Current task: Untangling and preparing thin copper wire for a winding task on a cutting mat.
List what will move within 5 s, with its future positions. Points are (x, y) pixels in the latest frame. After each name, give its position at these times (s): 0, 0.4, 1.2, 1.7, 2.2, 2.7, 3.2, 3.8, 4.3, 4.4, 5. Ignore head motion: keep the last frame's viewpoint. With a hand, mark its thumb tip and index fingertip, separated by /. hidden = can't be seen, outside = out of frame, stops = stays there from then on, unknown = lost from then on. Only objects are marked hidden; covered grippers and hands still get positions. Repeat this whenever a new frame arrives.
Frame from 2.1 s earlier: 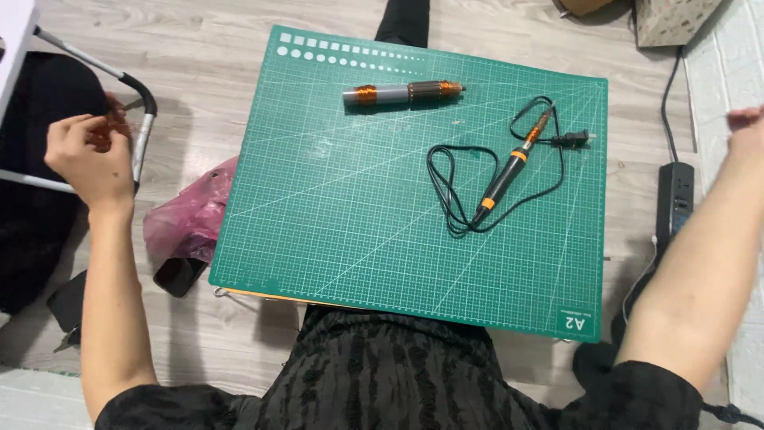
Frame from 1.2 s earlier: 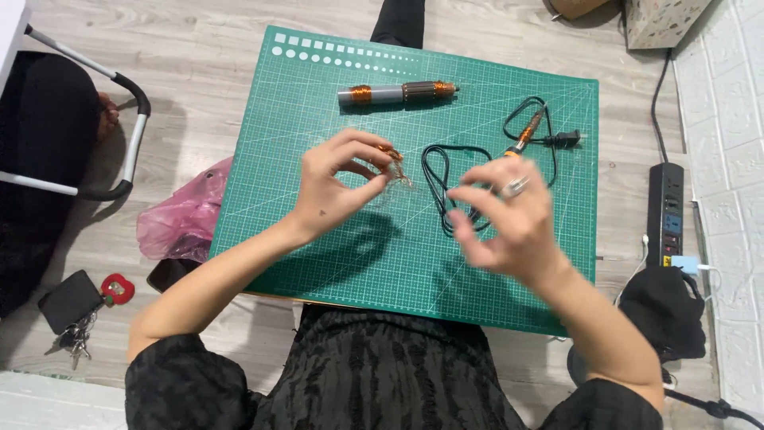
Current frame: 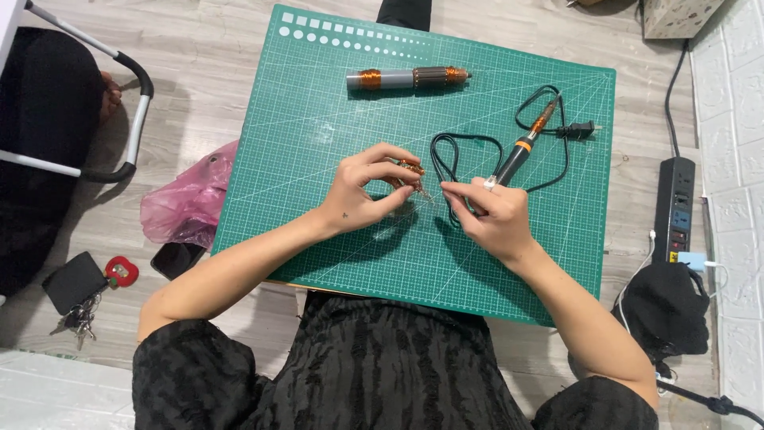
tangled copper wire bundle: (409, 176) (421, 184) (429, 195) (430, 195) (428, 193) (423, 191) (422, 198) (417, 192) (398, 163) (388, 154) (329, 98)
left hand: (412, 186)/(419, 177) (422, 198)/(428, 180) (422, 197)/(427, 186) (423, 198)/(422, 185) (424, 195)/(426, 186) (419, 199)/(423, 197) (420, 194)/(415, 200) (413, 187)/(421, 195) (390, 163)/(399, 169) (380, 154)/(390, 159) (328, 107)/(334, 99)
right hand: (450, 190)/(442, 189) (447, 193)/(441, 189) (443, 189)/(436, 191) (433, 190)/(427, 193) (439, 192)/(441, 179) (435, 195)/(431, 198) (422, 220)/(433, 226) (433, 203)/(426, 204) (439, 241)/(443, 241) (441, 238)/(439, 239) (469, 239)/(435, 236)

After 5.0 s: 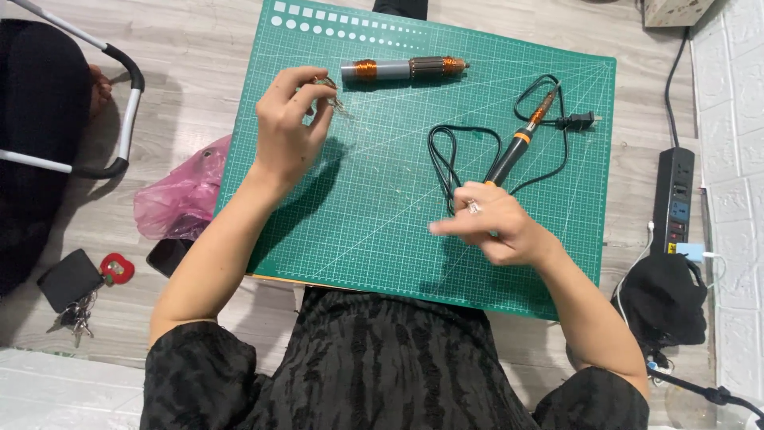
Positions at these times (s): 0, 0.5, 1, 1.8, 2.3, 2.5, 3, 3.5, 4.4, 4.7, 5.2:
tangled copper wire bundle: (327, 91) (324, 90) (331, 93) (348, 101) (356, 105) (362, 116) (382, 141) (401, 162) (414, 180) (417, 181) (406, 169)
left hand: (325, 100)/(332, 92) (324, 97)/(328, 91) (333, 99)/(338, 90) (351, 109)/(357, 107) (360, 116)/(365, 111) (366, 124)/(370, 122) (388, 144)/(389, 145) (403, 163)/(407, 165) (417, 185)/(423, 176) (418, 186)/(424, 180) (411, 177)/(413, 171)
right hand: (469, 235)/(434, 232) (464, 227)/(441, 221) (445, 252)/(422, 264) (472, 212)/(465, 214) (489, 189)/(479, 171) (493, 187)/(479, 171) (493, 189)/(473, 171) (460, 183)/(442, 179) (442, 188)/(433, 186) (437, 186)/(431, 188) (448, 181)/(444, 181)

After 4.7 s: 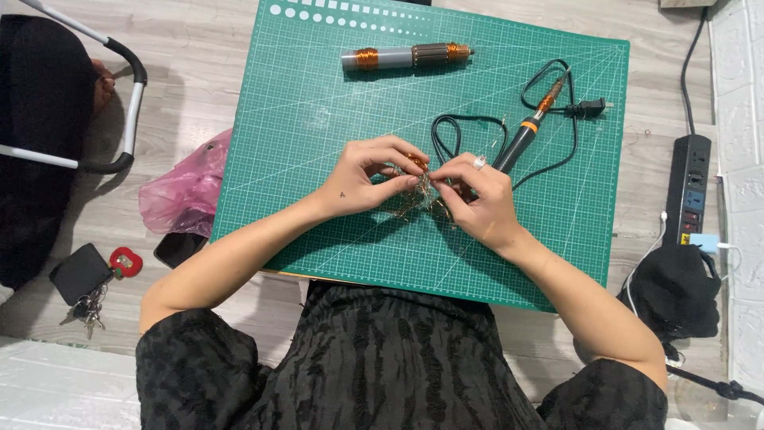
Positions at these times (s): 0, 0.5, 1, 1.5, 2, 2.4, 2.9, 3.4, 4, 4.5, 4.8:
tangled copper wire bundle: (417, 173) (405, 161) (413, 173) (413, 175) (408, 164) (412, 166) (417, 176) (401, 158) (402, 159) (412, 170) (415, 176)
left hand: (418, 178)/(424, 171) (410, 169)/(413, 162) (415, 182)/(418, 172) (420, 188)/(418, 178) (414, 173)/(412, 166) (414, 176)/(417, 169) (420, 187)/(422, 182) (406, 164)/(407, 162) (407, 168)/(407, 162) (413, 183)/(415, 175) (418, 186)/(418, 180)
right hand: (438, 178)/(432, 179) (449, 172)/(445, 172) (435, 178)/(432, 178) (431, 180)/(430, 178) (437, 173)/(438, 172) (437, 174)/(436, 174) (433, 182)/(429, 182) (460, 158)/(453, 161) (455, 167)/(449, 173) (448, 179)/(436, 185) (436, 184)/(427, 188)

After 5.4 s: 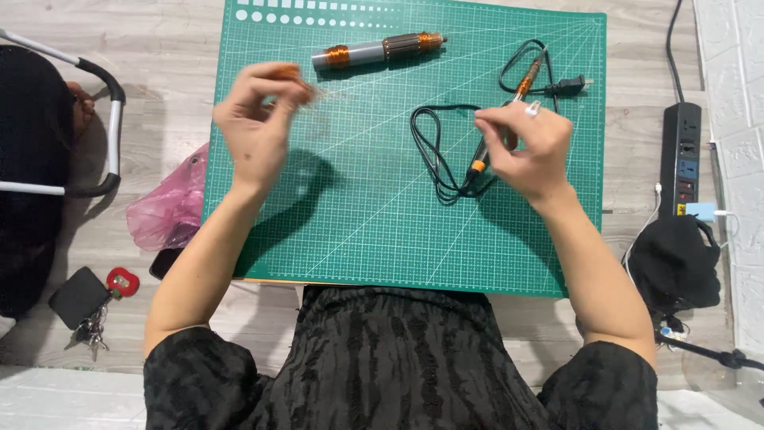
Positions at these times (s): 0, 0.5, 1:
tangled copper wire bundle: (298, 84) (320, 97) (327, 103)
left hand: (304, 89)/(299, 94) (327, 108)/(321, 101) (339, 113)/(338, 110)
right hand: (478, 118)/(476, 119) (467, 139)/(453, 135) (434, 160)/(453, 115)

